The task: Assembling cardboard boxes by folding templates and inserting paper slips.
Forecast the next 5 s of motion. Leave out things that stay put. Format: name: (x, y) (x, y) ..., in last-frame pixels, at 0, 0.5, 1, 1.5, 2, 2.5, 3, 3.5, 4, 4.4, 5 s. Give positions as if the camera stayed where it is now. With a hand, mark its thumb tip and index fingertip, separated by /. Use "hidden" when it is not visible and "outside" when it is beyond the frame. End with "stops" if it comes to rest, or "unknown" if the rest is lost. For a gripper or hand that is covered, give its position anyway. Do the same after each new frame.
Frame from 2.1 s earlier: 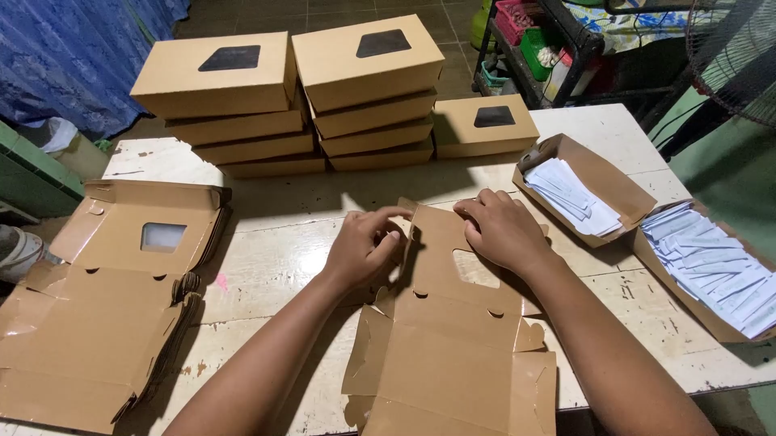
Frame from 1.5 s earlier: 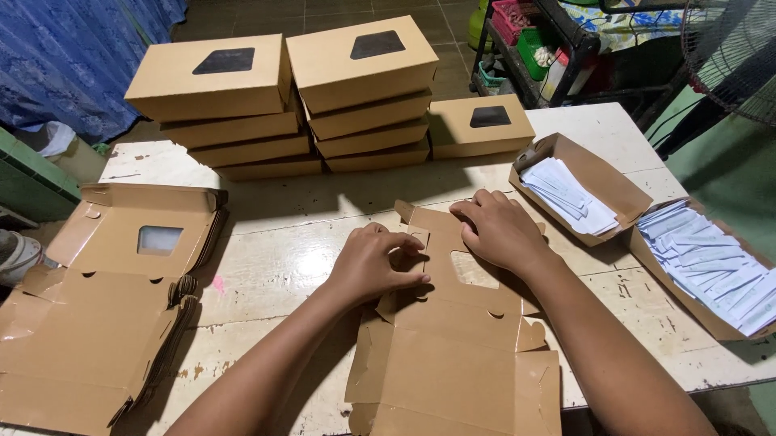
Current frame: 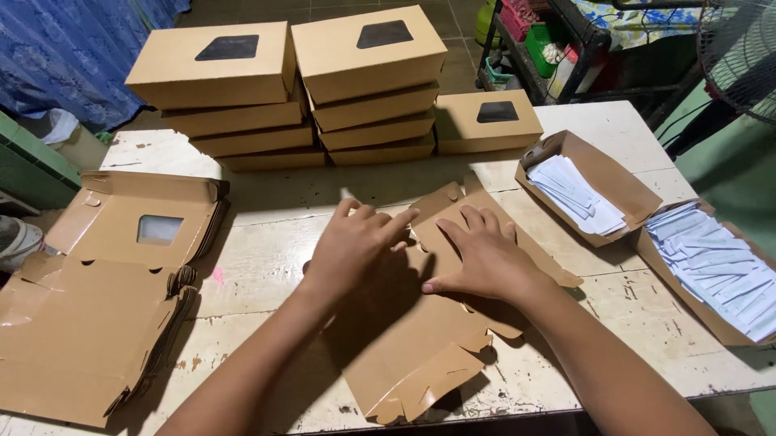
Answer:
brown cardboard box template with window: (434, 297) (433, 292) (432, 289) (436, 280) (442, 275) (448, 266) (447, 271) stops
left hand: (395, 246)/(409, 215) (412, 262)/(431, 244) (405, 235)/(418, 212) (387, 244)/(417, 199) (402, 243)/(414, 194) (382, 256)/(405, 225) (370, 222)/(384, 187) (344, 207)/(349, 185) (336, 216)/(338, 220) (339, 223)/(340, 228) (347, 223)/(331, 231)
right hand: (425, 288)/(440, 225) (421, 283)/(442, 223) (421, 282)/(449, 226) (421, 327)/(403, 253) (413, 313)/(411, 243) (404, 296)/(429, 228) (401, 302)/(415, 227) (375, 270)/(411, 222) (371, 288)/(381, 228) (366, 333)/(362, 246) (366, 334)/(368, 248)

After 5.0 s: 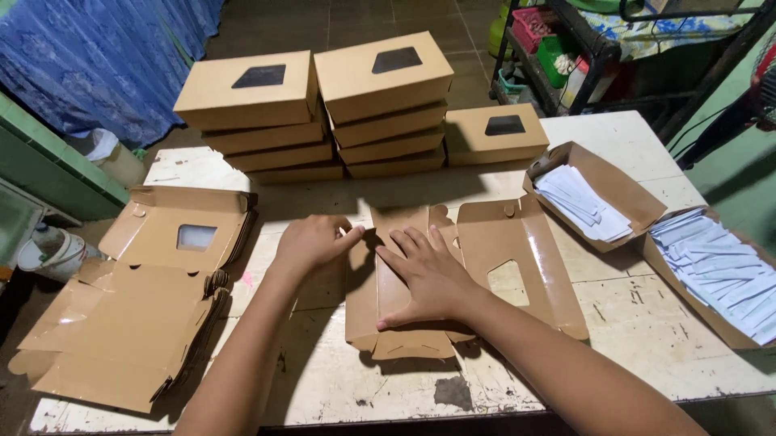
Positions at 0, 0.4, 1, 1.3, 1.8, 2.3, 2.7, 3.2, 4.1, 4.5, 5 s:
brown cardboard box template with window: (453, 277) (454, 276) (465, 273) (464, 271) (453, 267) (442, 265) (425, 265) (436, 262) (446, 264) (463, 256) (436, 271)
left hand: (362, 230)/(348, 238) (357, 224)/(348, 246) (391, 252)/(394, 246) (396, 268)/(402, 242) (386, 278)/(403, 247) (356, 256)/(364, 250) (364, 245)/(348, 236) (401, 264)/(402, 236) (389, 272)/(388, 267) (393, 283)/(410, 259) (347, 217)/(361, 219)
right hand: (379, 332)/(381, 253) (377, 313)/(378, 251) (392, 290)/(403, 247) (402, 293)/(413, 257) (411, 280)/(408, 260) (422, 284)/(430, 256) (417, 287)/(416, 258) (417, 287)/(417, 265) (461, 267)/(461, 258) (425, 273)/(428, 265) (416, 269)/(421, 265)

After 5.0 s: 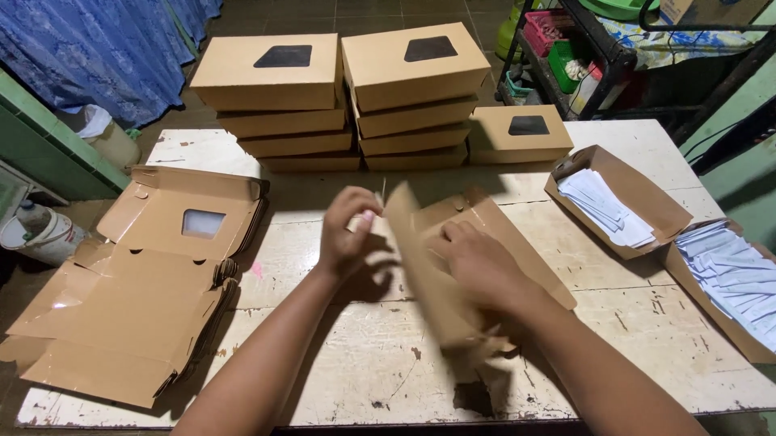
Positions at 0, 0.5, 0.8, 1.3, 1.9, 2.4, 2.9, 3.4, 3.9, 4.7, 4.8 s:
brown cardboard box template with window: (458, 272) (427, 338) (431, 335) (427, 313) (422, 310) (415, 312) (412, 310) (404, 310) (402, 309) (409, 300) (409, 299)
left hand: (369, 211)/(381, 215) (410, 250)/(420, 212) (383, 235)/(395, 227) (373, 233)/(384, 219) (360, 235)/(360, 206) (408, 278)/(398, 229) (404, 284)/(409, 226) (431, 305)/(406, 241) (431, 299)/(397, 238) (428, 378)/(456, 281) (437, 379)/(455, 281)
right hand: (438, 269)/(442, 265) (416, 361)/(406, 329) (421, 336)/(417, 305) (419, 319)/(416, 268) (442, 259)/(454, 215) (436, 265)/(435, 239) (455, 257)/(459, 240) (443, 266)/(446, 253) (433, 290)/(435, 274) (469, 242)/(496, 237) (490, 259)/(503, 254)

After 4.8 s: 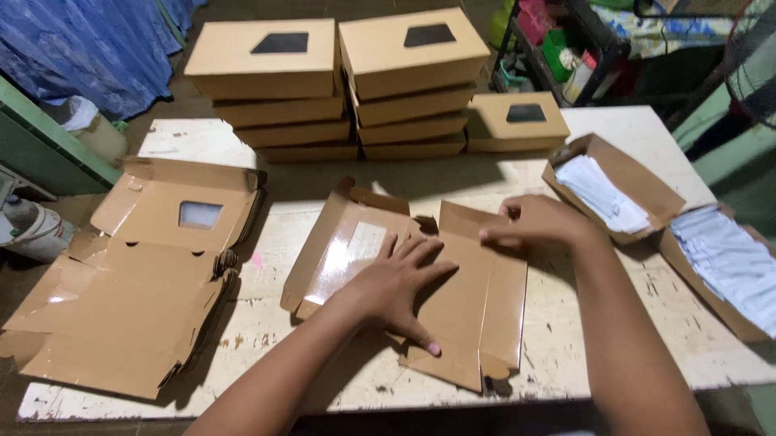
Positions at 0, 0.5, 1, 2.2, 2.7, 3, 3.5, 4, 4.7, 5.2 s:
left hand: (443, 362)/(458, 267) (452, 351)/(460, 270) (466, 221)/(463, 196) (466, 229)/(469, 215) (475, 236)/(482, 218) (484, 236)/(487, 230) (486, 238)/(491, 231) (486, 238)/(493, 231) (492, 240)/(501, 231) (491, 238)/(499, 232)
right hand: (492, 245)/(504, 240) (515, 242)/(509, 238) (498, 233)/(493, 225) (509, 225)/(520, 219) (538, 204)/(503, 219) (509, 216)/(504, 226) (504, 226)/(500, 236) (505, 228)/(503, 236) (502, 232)/(513, 237) (506, 234)/(515, 236)

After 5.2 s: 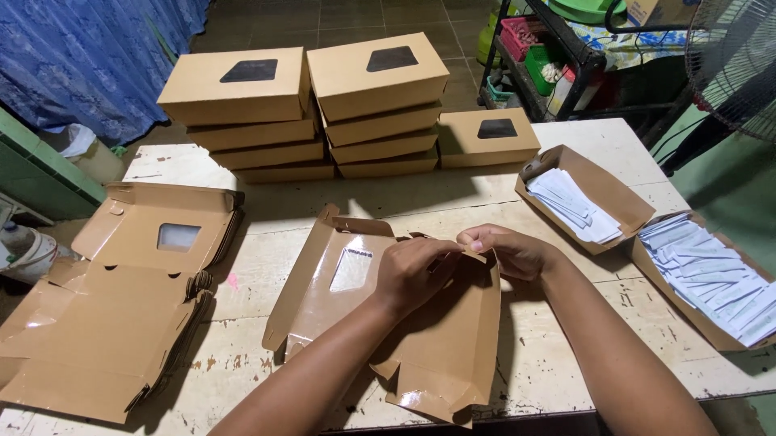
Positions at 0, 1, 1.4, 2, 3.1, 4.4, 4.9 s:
brown cardboard box template with window: (393, 308) (385, 300) (385, 301) (384, 303) (410, 244) (387, 246) (383, 246)
left hand: (456, 254)/(462, 249) (444, 248)/(446, 232) (442, 248)/(447, 230) (440, 257)/(445, 223) (443, 274)/(447, 270) (430, 259)/(441, 257) (429, 261)/(439, 260)
right hand: (473, 250)/(484, 251) (460, 232)/(425, 216) (463, 236)/(430, 202) (448, 244)/(446, 241) (472, 276)/(479, 259) (438, 252)/(439, 235) (442, 257)/(433, 242)

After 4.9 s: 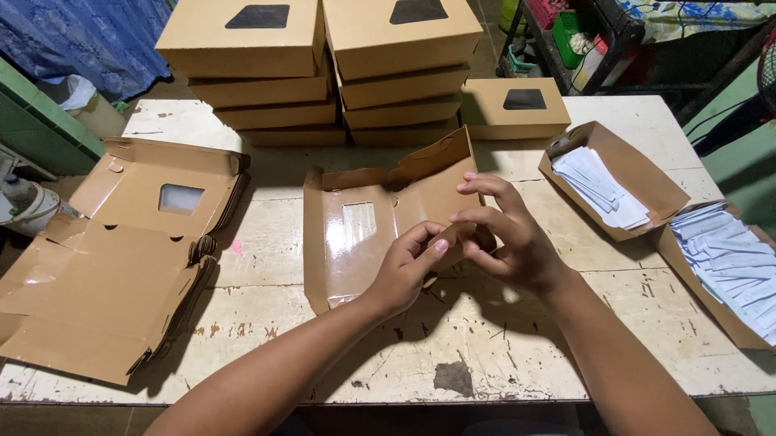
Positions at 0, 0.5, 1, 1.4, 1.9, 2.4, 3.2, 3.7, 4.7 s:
brown cardboard box template with window: (398, 220) (401, 220) (402, 220) (410, 207) (381, 187) (386, 158) (500, 226) stops
left hand: (445, 238)/(456, 238) (452, 246)/(455, 227) (457, 257)/(451, 232) (495, 363)/(481, 361) (377, 278)/(368, 264) (392, 245)/(409, 243) (436, 238)/(439, 196) (436, 239)/(434, 196) (428, 221)/(433, 189)
right hand: (460, 235)/(453, 219) (456, 236)/(444, 217) (474, 251)/(474, 239) (496, 263)/(498, 243) (497, 268)/(515, 239) (433, 268)/(424, 256) (426, 245)/(438, 244) (468, 251)/(475, 249) (459, 266)/(465, 265)

